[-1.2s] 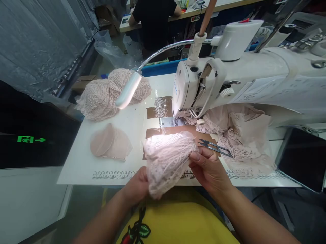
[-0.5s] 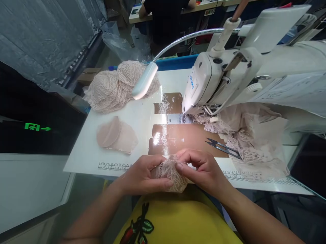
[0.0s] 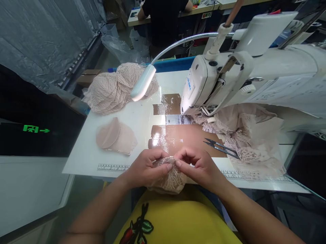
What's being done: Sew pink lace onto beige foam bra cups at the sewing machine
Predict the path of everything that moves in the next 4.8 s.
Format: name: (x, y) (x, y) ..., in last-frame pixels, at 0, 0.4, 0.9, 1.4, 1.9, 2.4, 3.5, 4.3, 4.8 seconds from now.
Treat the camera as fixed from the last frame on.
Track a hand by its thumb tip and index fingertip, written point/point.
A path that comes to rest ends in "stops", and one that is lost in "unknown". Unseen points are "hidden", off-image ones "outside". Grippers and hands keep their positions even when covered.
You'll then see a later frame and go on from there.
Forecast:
pink lace bra cup with foam pad: (168, 177) (172, 177) (170, 163) (166, 126) (170, 135) (169, 127) (142, 133) (139, 135) (117, 133)
pink lace bra cup with foam pad: (116, 137) (116, 137) (116, 137) (116, 137) (116, 137) (116, 137) (116, 141) (161, 183) (174, 175)
left hand: (172, 165)/(168, 168) (177, 169)/(171, 163) (166, 143)/(160, 146) (184, 132)/(183, 138) (181, 131)/(184, 128) (179, 127)/(184, 122) (112, 126)/(110, 120) (146, 147)/(149, 139) (146, 185)/(148, 149)
right hand: (175, 161)/(178, 164) (177, 160)/(180, 166) (190, 148)/(187, 149) (195, 130)/(187, 131) (191, 133)/(183, 131) (192, 131)/(183, 127) (189, 131)/(182, 126) (172, 170)/(160, 164) (172, 199)/(172, 202)

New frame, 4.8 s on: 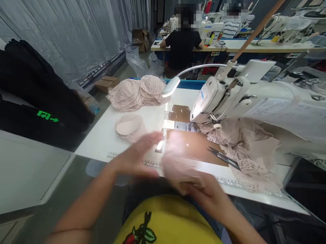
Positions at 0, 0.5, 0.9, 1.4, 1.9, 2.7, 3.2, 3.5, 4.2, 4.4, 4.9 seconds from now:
pink lace bra cup with foam pad: (180, 169) (176, 171) (180, 181) (174, 173) (177, 168) (178, 169) (179, 169) (181, 168) (158, 123) (174, 128) (174, 134)
left hand: (156, 171)/(162, 141) (161, 173)/(172, 157) (166, 178)/(173, 157) (162, 172)/(163, 170) (179, 192)/(179, 183) (181, 173)/(178, 166) (181, 154)/(180, 157) (184, 151)/(180, 157) (172, 120)/(171, 126) (184, 137)/(185, 142) (193, 135)/(193, 136)
right hand: (179, 185)/(178, 189) (185, 167)/(184, 168) (186, 179)/(187, 175) (193, 162)/(187, 167) (195, 158)/(197, 162) (184, 156)/(187, 163) (185, 150)/(190, 158) (187, 148)/(194, 157) (206, 140)/(204, 144) (202, 136)/(194, 138) (199, 140)/(190, 138)

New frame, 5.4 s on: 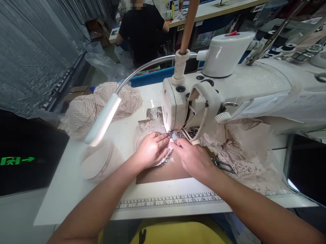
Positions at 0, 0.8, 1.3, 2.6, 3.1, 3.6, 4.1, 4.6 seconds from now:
pink lace bra cup with foam pad: (154, 144) (153, 148) (166, 177) (154, 159) (155, 160) (153, 159) stops
left hand: (170, 148)/(172, 140) (160, 159)/(168, 151) (172, 170)/(174, 158) (167, 159)/(164, 161) (164, 161)/(166, 161) (168, 168)/(176, 163) (167, 163)/(175, 156) (161, 159)/(171, 150)
right hand: (181, 149)/(171, 143) (181, 149)/(171, 144) (180, 154)/(169, 148) (184, 149)/(176, 148) (187, 169)/(178, 167) (189, 171)/(178, 167) (188, 166)/(178, 160) (189, 165)/(179, 162)

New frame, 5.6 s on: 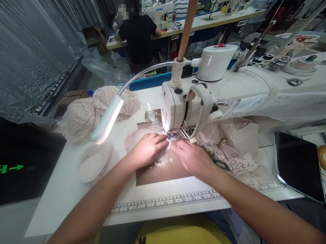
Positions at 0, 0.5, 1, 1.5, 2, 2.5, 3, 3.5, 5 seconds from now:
pink lace bra cup with foam pad: (148, 142) (146, 139) (145, 138) (157, 162) (157, 163) (156, 158) (156, 155) (156, 155) (151, 142)
left hand: (162, 148)/(169, 142) (160, 144)/(169, 138) (159, 142)/(165, 135) (163, 152)/(161, 151) (163, 156)/(170, 145) (160, 151)/(167, 140) (164, 156)/(170, 145) (162, 157)/(170, 144) (165, 151)/(168, 141)
right hand: (180, 151)/(171, 147) (180, 148)/(170, 141) (180, 148)/(170, 143) (181, 146)/(173, 142) (180, 149)/(172, 147) (178, 149)/(171, 144) (176, 152)/(174, 154) (177, 148)/(171, 146) (178, 146)/(170, 141)

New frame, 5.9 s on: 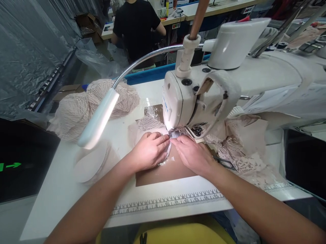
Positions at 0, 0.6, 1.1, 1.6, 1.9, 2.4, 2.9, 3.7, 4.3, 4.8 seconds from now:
pink lace bra cup with foam pad: (94, 163) (94, 163) (94, 163) (94, 163) (94, 163) (94, 163) (94, 163) (94, 163) (124, 216) (165, 163)
pink lace bra cup with foam pad: (151, 139) (151, 139) (150, 138) (149, 138) (148, 137) (148, 137) (144, 135) (130, 130) stops
left hand: (168, 153)/(171, 141) (168, 152)/(170, 139) (167, 157)/(168, 150) (168, 155)/(171, 150) (167, 155)/(170, 148) (168, 158)/(172, 153) (163, 145)/(168, 140) (141, 136)/(144, 129) (113, 200)/(112, 193) (159, 145)/(162, 135)
right hand: (180, 146)/(171, 141) (179, 147)/(172, 143) (180, 146)/(174, 141) (179, 147)/(171, 146) (180, 148)/(170, 144) (180, 149)/(172, 148) (180, 147)/(170, 141) (178, 149)/(169, 144) (179, 149)/(171, 144) (181, 159)/(184, 168)

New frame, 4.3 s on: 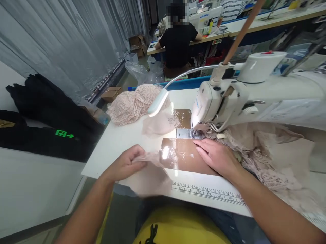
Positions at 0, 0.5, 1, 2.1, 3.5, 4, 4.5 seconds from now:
pink lace bra cup with foam pad: (150, 176) (185, 156) (189, 163) (191, 164) (181, 151) (178, 149) (178, 148)
left hand: (146, 161)/(144, 159) (182, 140)/(186, 133) (191, 153)/(178, 149) (192, 151)/(195, 148) (190, 146)/(196, 143) stops
right hand: (200, 146)/(193, 142) (201, 154)/(203, 162) (203, 148)/(205, 157) (197, 151)/(195, 149) (205, 146)/(195, 145) (203, 147)/(195, 145) (202, 145)/(194, 141)

